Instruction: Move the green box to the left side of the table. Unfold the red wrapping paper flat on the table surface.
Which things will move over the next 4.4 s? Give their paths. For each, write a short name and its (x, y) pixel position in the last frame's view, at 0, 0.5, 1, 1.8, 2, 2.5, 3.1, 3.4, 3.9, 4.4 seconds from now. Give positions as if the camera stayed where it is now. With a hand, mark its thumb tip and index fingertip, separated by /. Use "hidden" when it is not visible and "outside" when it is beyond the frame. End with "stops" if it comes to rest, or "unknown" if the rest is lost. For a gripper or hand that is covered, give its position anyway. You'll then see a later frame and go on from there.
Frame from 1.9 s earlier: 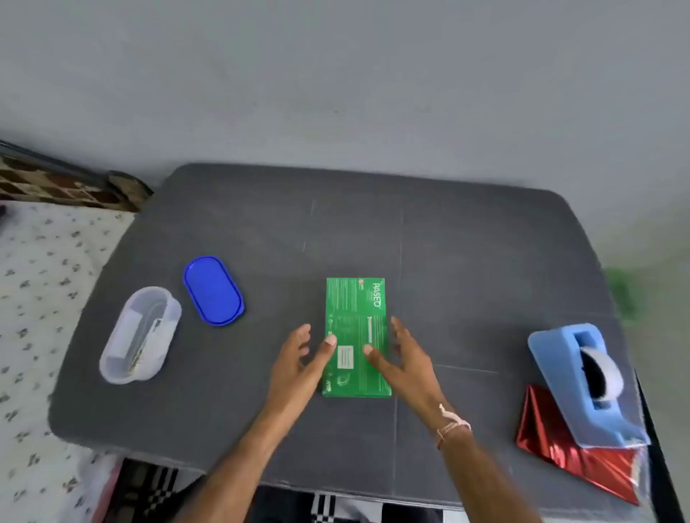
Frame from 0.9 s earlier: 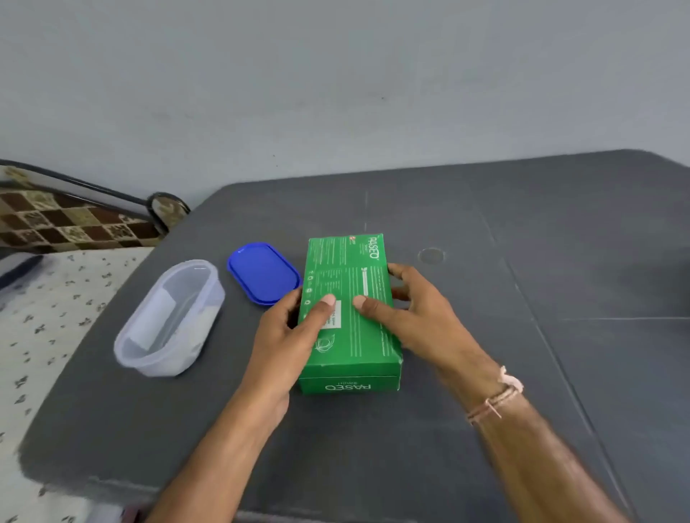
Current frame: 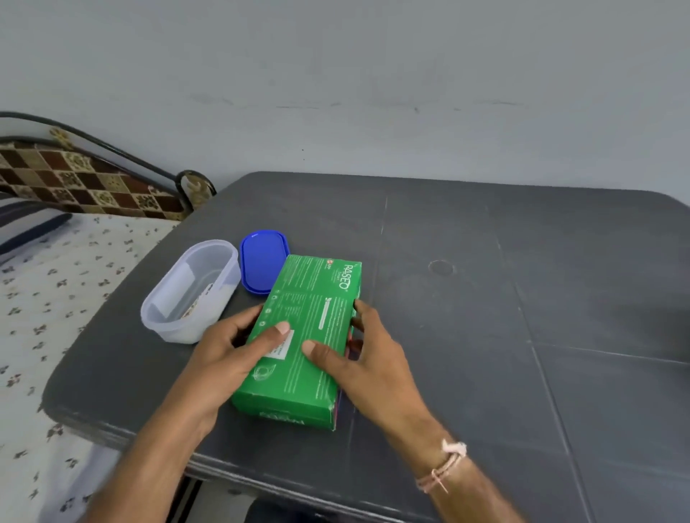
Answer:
green tissue box: (303, 339) (294, 309) stops
red foil wrapping paper: outside outside outside outside outside outside (579, 391) (511, 394) (541, 430) (542, 380)
left hand: (287, 324)/(295, 305) (306, 310)/(267, 278) outside/(647, 373) outside outside outside (532, 338)/(518, 323) (468, 356)/(472, 353) (495, 356)/(509, 377) (468, 312)/(471, 323)
right hand: (303, 348)/(336, 304) (342, 344)/(366, 307) outside outside outside outside (557, 475)/(561, 377) (501, 438)/(507, 412) (554, 392)/(540, 399) (636, 353)/(607, 337)

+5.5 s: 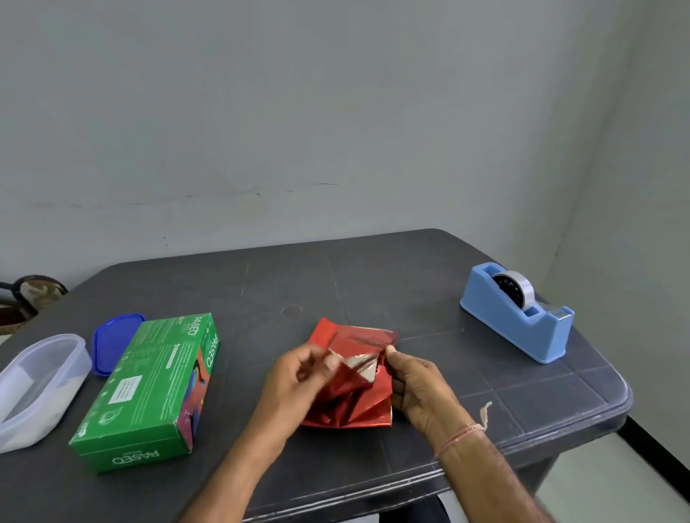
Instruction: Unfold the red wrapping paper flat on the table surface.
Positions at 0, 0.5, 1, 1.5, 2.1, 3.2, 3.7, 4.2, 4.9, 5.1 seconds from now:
red foil wrapping paper: (351, 377) (326, 360) (318, 329) (358, 364) (348, 359) (390, 343) (356, 354) (354, 370) (354, 378) (353, 381)
left hand: (339, 357)/(340, 363) (279, 290)/(295, 310) (261, 268)/(270, 286) (361, 292)/(362, 295) (339, 300)/(349, 313) (339, 298)/(330, 293) (358, 358)/(342, 319) (363, 377)/(327, 347) (337, 389)/(297, 342) (324, 402)/(285, 357)
right hand: (383, 352)/(374, 362) (354, 314)/(357, 275) (340, 299)/(342, 311) (377, 273)/(357, 298) (341, 321)/(342, 298) (435, 299)/(435, 307) (447, 306)/(441, 317) (367, 344)/(374, 318) (340, 386)/(345, 338) (354, 407)/(354, 355)

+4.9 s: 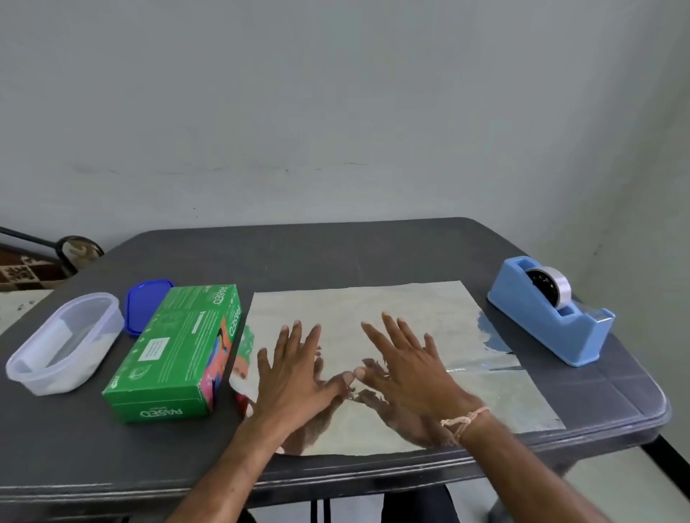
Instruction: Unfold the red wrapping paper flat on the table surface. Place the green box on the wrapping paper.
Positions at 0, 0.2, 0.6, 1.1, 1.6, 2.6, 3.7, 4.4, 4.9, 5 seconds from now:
green tissue box: (179, 349) (179, 349) (179, 349) (193, 327) (375, 330) (384, 344) (379, 342) (375, 338) (371, 341) (371, 341)
red foil wrapping paper: (372, 361) (371, 364) (388, 366) (387, 368) (372, 377) (362, 373) (354, 369) (337, 365) stops
left hand: (355, 370)/(317, 321) (341, 381)/(304, 334) (295, 350)/(268, 318) (204, 338)/(157, 306) (350, 324)/(329, 299) (274, 350)/(256, 349) (255, 351)/(237, 341) (239, 359)/(226, 346) (241, 356)/(218, 339) (234, 350)/(202, 323)
right hand: (358, 368)/(365, 321) (371, 389)/(373, 339) (321, 389)/(323, 343) (319, 393)/(321, 354) (387, 304)/(391, 307) (397, 314)/(390, 321) (392, 313)/(387, 324) (383, 308)/(386, 320) (386, 313)/(390, 323) (386, 314)/(390, 324)

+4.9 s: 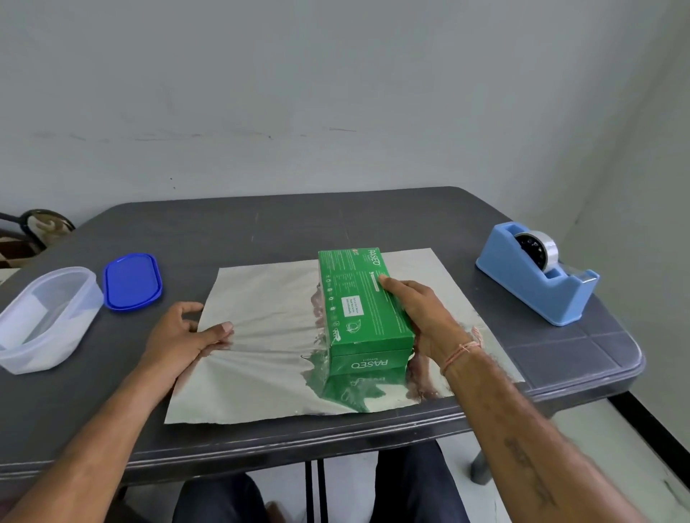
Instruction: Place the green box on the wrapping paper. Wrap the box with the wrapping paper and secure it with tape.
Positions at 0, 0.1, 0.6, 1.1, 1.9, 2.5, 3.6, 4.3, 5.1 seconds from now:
green tissue box: (363, 310) (363, 310) (363, 307) (362, 307) (363, 308) (364, 308) (357, 312) (355, 305) (348, 304)
red foil wrapping paper: (329, 334) (332, 336) (332, 336) (332, 336) (332, 336) (326, 338) (307, 337) stops
left hand: (232, 327)/(207, 312) (224, 321)/(189, 295) (349, 299)/(335, 268) (350, 303)/(323, 265) (349, 303)/(325, 266) (349, 304)/(327, 265) (371, 288)/(335, 267) (381, 301)/(335, 266) (374, 300)/(330, 266)
right hand: (379, 280)/(382, 291) (379, 281)/(382, 292) (378, 282)/(383, 292) (379, 281)/(380, 292) (436, 308)/(468, 289) (434, 285)/(431, 280) (359, 311)/(389, 256) (343, 244)/(371, 219) (347, 216)/(354, 212)

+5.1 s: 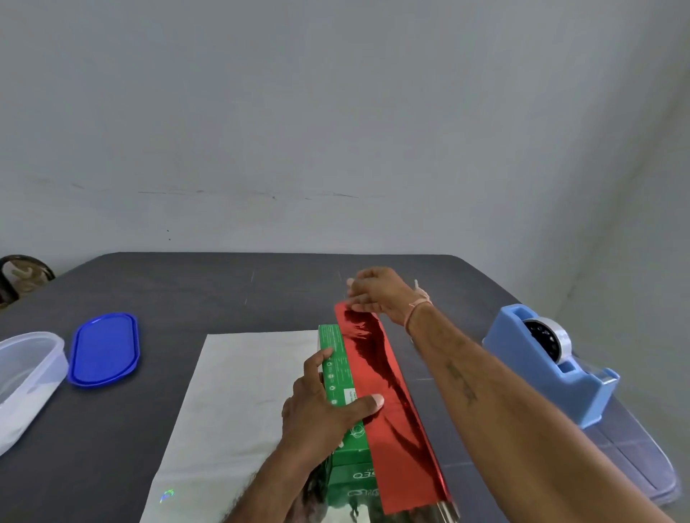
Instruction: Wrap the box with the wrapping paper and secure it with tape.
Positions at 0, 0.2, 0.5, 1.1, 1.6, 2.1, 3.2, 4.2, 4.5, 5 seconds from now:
green tissue box: (350, 397) (351, 397) (351, 396) (352, 405) (352, 409) stops
red foil wrapping paper: (296, 426) (297, 423) (297, 429) (298, 434) (294, 436) (294, 438) (293, 437) (289, 438) stops
blue tape dispenser: (550, 362) (550, 362) (550, 362) (550, 362) (550, 362) (550, 362) (516, 366) (466, 366) stops
right hand: (350, 288)/(357, 283) (371, 282)/(375, 280) (387, 310)/(386, 299) (394, 423)/(394, 363) (386, 428)/(392, 361) (386, 430)/(392, 363) (516, 387)/(550, 379) (479, 371)/(490, 372) (484, 357)/(485, 363) (489, 372)/(485, 379)

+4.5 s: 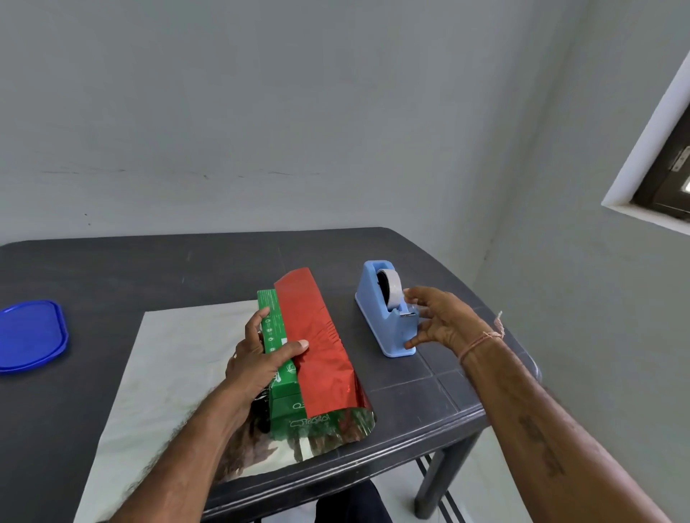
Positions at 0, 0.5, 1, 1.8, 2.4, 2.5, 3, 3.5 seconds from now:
piece of clear tape: hidden (408, 311) (408, 317) (409, 322) (412, 347) (408, 345) (306, 309) (284, 306)
right hand: (400, 301)/(402, 307) (404, 313)/(403, 321) (406, 321)/(408, 330) (407, 325)/(403, 336) (413, 352)/(408, 360) (410, 350)/(404, 360) (310, 308)/(321, 309) (283, 310)/(286, 305)

